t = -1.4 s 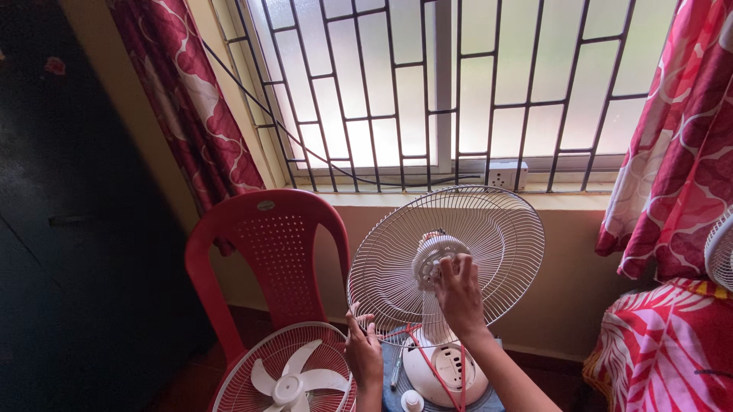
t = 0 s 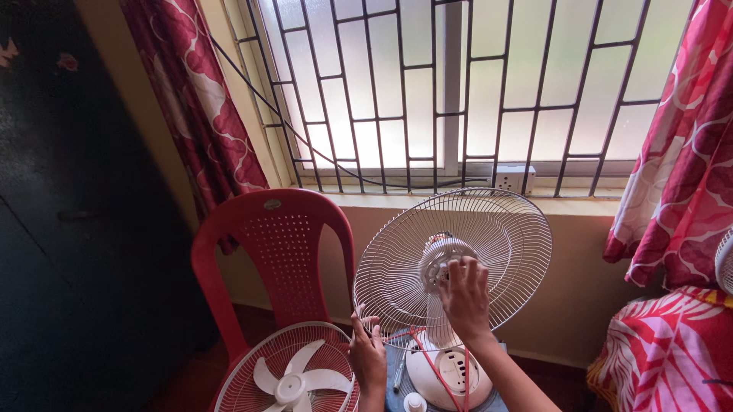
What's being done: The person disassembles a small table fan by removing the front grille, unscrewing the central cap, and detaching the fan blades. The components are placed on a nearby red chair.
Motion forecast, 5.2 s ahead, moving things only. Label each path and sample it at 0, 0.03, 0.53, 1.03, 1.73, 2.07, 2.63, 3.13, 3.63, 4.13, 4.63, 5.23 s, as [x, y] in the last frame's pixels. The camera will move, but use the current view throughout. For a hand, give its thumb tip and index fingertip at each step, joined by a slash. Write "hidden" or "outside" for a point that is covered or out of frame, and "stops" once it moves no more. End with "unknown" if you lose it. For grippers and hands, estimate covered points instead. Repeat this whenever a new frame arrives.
left hand: [375, 327]/[359, 309] [375, 327]/[359, 309] [375, 329]/[358, 311] [375, 328]/[359, 311] [375, 328]/[359, 311] [375, 331]/[359, 312] [374, 329]/[358, 310] [375, 330]/[359, 311] [373, 331]/[357, 312] [378, 327]/[357, 310] [364, 324]/[347, 298] [366, 326]/[347, 301]
right hand: [434, 281]/[452, 263] [434, 282]/[452, 262] [432, 278]/[458, 266] [434, 278]/[467, 264] [433, 284]/[449, 267] [438, 283]/[450, 271] [435, 279]/[457, 266] [437, 280]/[466, 273] [436, 283]/[456, 270] [446, 287]/[473, 271] [445, 272]/[459, 274] [451, 268]/[463, 278]

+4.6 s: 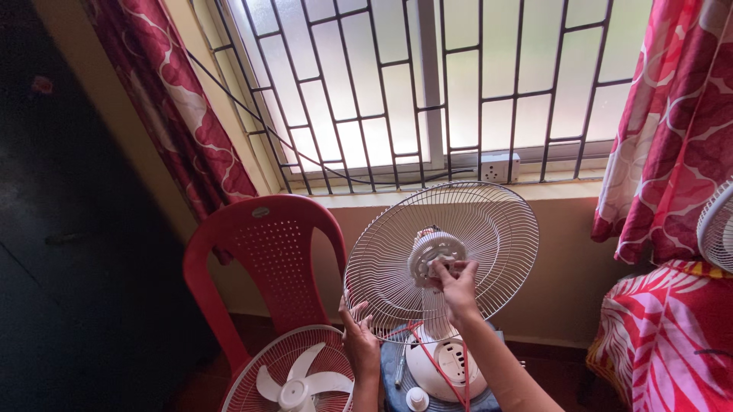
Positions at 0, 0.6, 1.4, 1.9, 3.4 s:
right hand: [439, 262]/[453, 263] [444, 258]/[457, 267] [426, 275]/[444, 254] [437, 257]/[454, 261] [445, 288]/[443, 271]

